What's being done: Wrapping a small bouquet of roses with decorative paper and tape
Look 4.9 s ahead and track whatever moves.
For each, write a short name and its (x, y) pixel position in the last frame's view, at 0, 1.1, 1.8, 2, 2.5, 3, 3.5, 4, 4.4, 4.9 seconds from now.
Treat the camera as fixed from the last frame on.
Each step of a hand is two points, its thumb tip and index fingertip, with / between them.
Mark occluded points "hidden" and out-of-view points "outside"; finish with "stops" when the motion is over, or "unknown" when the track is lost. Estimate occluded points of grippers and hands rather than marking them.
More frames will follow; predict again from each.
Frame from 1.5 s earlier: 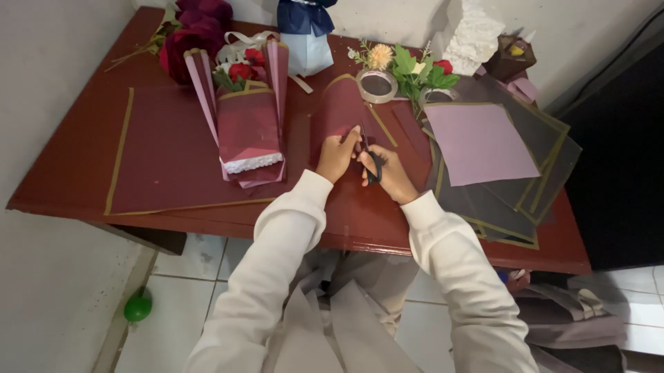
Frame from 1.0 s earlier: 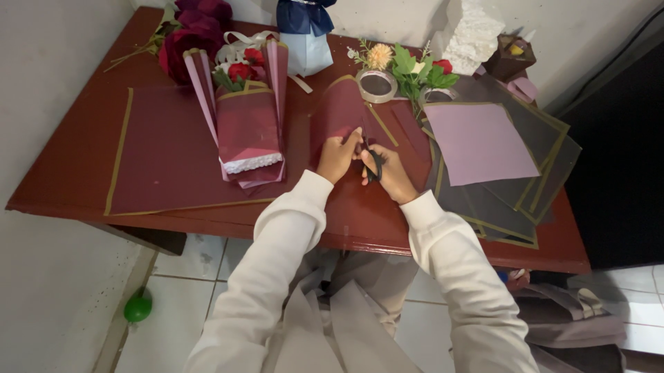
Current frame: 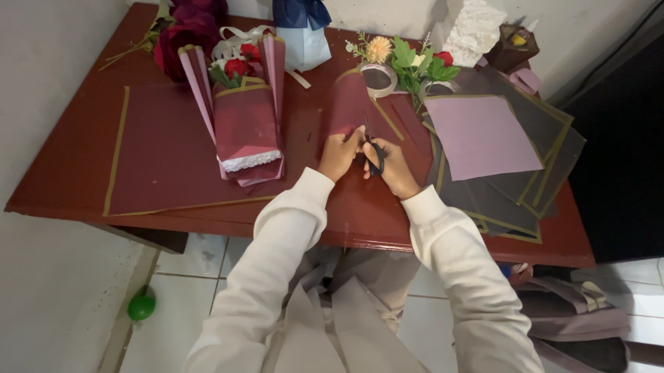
black-handled scissors: (372, 149) (377, 150) (377, 159) (382, 164) (405, 165) (412, 168) (410, 169) stops
small maroon paper with gold edge: (348, 104) (346, 102) (350, 109) (342, 129) (363, 150) (365, 156) (367, 161) (366, 161) (367, 160) (369, 167)
left hand: (363, 132)/(365, 145) (364, 127)/(366, 159) (339, 105)/(317, 87) (336, 108)/(306, 77) (366, 150)/(356, 134) (362, 152)/(360, 143) (372, 161)/(368, 154) (371, 155)/(363, 153) (371, 154)/(361, 155) (368, 161)/(363, 157)
right hand: (364, 143)/(361, 152) (368, 140)/(365, 146) (368, 159)/(363, 157) (374, 168)/(368, 167) (400, 167)/(393, 159) (408, 179)/(402, 168) (409, 179)/(393, 161) (412, 174)/(390, 151) (412, 175)/(393, 152) (410, 179)/(395, 159)

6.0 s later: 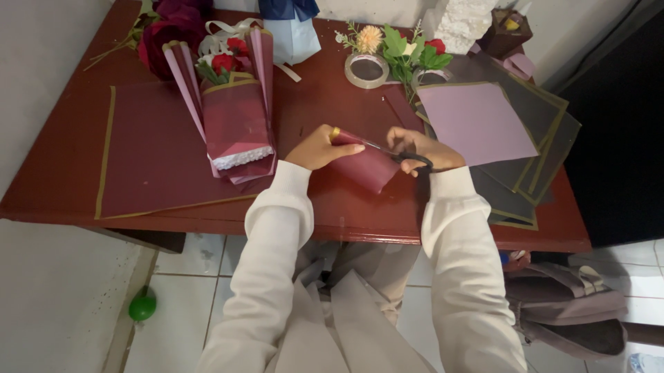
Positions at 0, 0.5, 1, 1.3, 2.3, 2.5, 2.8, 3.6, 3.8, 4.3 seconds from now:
black-handled scissors: (396, 155) (396, 156) (395, 155) (392, 151) (388, 153) (388, 153) (386, 154) (403, 128) (395, 132) (390, 132)
small maroon paper with gold edge: (365, 163) (367, 166) (366, 167) (365, 165) (369, 169) (370, 169) (371, 171) (365, 149) (342, 114) (350, 115)
left hand: (365, 150)/(362, 153) (366, 154)/(364, 154) (365, 151)/(366, 148) (360, 138)/(363, 129) (363, 149)/(365, 145) (365, 150)/(366, 148) (366, 153)/(360, 157) (355, 125)/(350, 123) (319, 97)/(320, 98) (330, 102)/(326, 96)
right hand: (401, 171)/(389, 151) (399, 171)/(386, 151) (396, 170)/(387, 149) (394, 166)/(388, 146) (392, 169)/(383, 151) (390, 167)/(383, 150) (388, 167)/(381, 150) (395, 136)/(403, 120) (388, 150)/(401, 122) (374, 135)/(384, 107)

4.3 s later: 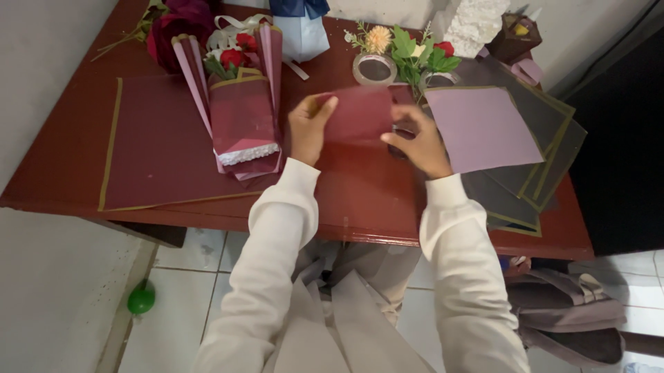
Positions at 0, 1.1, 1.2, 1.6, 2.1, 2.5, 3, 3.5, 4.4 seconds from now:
rose bouquet in maroon and pink wrap: (240, 98) (240, 98) (240, 98) (240, 98) (240, 98) (240, 98) (240, 98) (240, 98) (236, 61)
small maroon paper with gold edge: (357, 114) (448, 94) (430, 94) (261, 94) (203, 118) (204, 112) (211, 125) (214, 129) (231, 108)
left hand: (337, 100)/(333, 94) (336, 123)/(340, 109) (363, 115)/(354, 96) (258, 140)/(190, 116) (201, 141)/(141, 124) (226, 125)/(200, 99) (223, 123)/(210, 96) (233, 125)/(218, 98) (210, 114)/(202, 100)
right hand: (380, 135)/(391, 107) (449, 104)/(452, 91) (424, 112)/(414, 97) (279, 143)/(268, 137) (237, 147)/(230, 127) (234, 136)/(226, 111) (227, 126)/(218, 100) (237, 128)/(232, 101) (247, 110)/(290, 74)

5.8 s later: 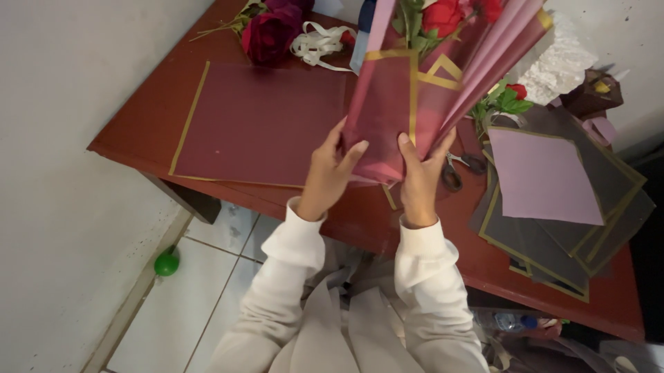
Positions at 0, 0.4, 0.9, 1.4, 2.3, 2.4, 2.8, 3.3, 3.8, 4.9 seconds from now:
rose bouquet in maroon and pink wrap: (420, 83) (413, 86) (403, 88) (395, 89) (392, 85) (379, 75) (342, 64) (325, 63) (369, 77) (395, 94)
small maroon paper with gold edge: (384, 109) (377, 112) (374, 118) (368, 123) (372, 122) (362, 112) (329, 97) (319, 99) (338, 95) (365, 126)
small maroon paper with gold edge: (395, 196) (395, 196) (395, 196) (395, 196) (395, 196) (395, 196) (414, 165) (381, 172) (394, 130) (426, 140)
left hand: (364, 145)/(350, 118) (369, 153)/(351, 123) (374, 166)/(356, 142) (367, 171)/(349, 153) (374, 159)/(361, 146) (363, 150)/(349, 140) (342, 132)/(328, 126) (332, 134)/(319, 130) (347, 155)/(342, 152) (374, 173)/(366, 161)
right hand: (392, 133)/(452, 117) (394, 135)/(453, 117) (392, 139)/(452, 114) (392, 139)/(451, 112) (424, 120)/(447, 89) (476, 128)/(471, 108) (392, 192)/(408, 170) (389, 206)/(388, 197) (426, 141)/(435, 131) (392, 111)/(428, 75)

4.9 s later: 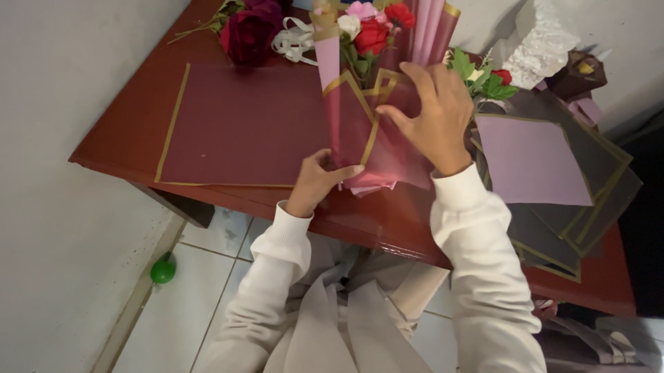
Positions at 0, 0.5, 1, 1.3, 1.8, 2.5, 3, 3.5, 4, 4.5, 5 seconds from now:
rose bouquet in maroon and pink wrap: (376, 88) (361, 85) (358, 79) (348, 77) (356, 84) (346, 82) (363, 87) (367, 79) (382, 84) stops
small maroon paper with gold edge: (348, 122) (341, 116) (339, 113) (334, 114) (340, 121) (333, 125) (340, 125) (340, 112) (353, 119) (358, 123) (339, 107)
small maroon paper with gold edge: (403, 135) (405, 114) (411, 106) (409, 102) (403, 112) (393, 116) (396, 121) (395, 117) (413, 118) (420, 113) (413, 116)
left hand: (360, 169)/(351, 157) (363, 163)/(348, 155) (360, 162)/(345, 153) (362, 164)/(346, 153) (362, 166)/(345, 153) (364, 165)/(346, 153) (370, 172)/(354, 156) (365, 166)/(352, 151) (373, 177)/(358, 153) (342, 151)/(338, 119) (338, 153)/(333, 118)
right hand: (373, 105)/(406, 67) (376, 126)/(392, 106) (375, 137)/(386, 102) (360, 140)/(389, 98) (375, 130)/(412, 88) (396, 131)/(408, 102) (398, 119)/(431, 80) (396, 121)/(408, 97) (406, 119)/(425, 103) (402, 119)/(419, 104) (406, 121)/(421, 108)

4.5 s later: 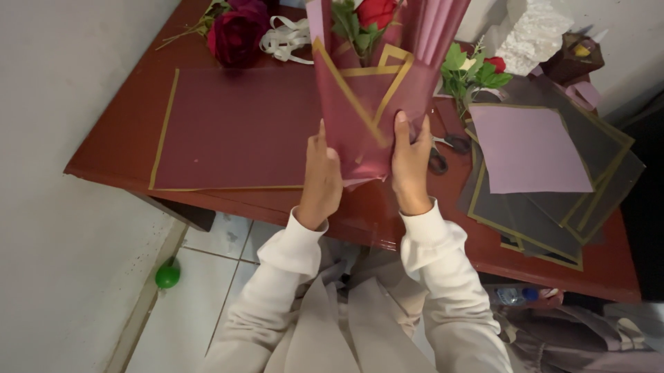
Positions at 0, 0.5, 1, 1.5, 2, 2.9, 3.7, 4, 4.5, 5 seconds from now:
small maroon paper with gold edge: (348, 119) (328, 104) (351, 115) (342, 116) (349, 123) (345, 118) (357, 122) (359, 120) (351, 123) (350, 124)
small maroon paper with gold edge: (407, 106) (401, 110) (405, 106) (395, 107) (395, 109) (399, 105) (420, 103) (422, 104) (409, 106) (410, 108)
left hand: (331, 148)/(328, 116) (328, 151)/(322, 115) (358, 162)/(318, 122) (355, 158)/(328, 130) (362, 169)/(330, 141) (366, 166)/(332, 124) (370, 172)/(336, 122) (369, 168)/(333, 117) (368, 167)/(336, 120) (377, 165)/(336, 120)
right hand: (393, 112)/(409, 97) (397, 114)/(412, 101) (405, 121)/(421, 112) (364, 130)/(407, 95) (398, 120)/(421, 92) (380, 144)/(414, 106) (407, 133)/(433, 105) (398, 143)/(437, 113) (418, 143)/(429, 108) (397, 137)/(426, 107)

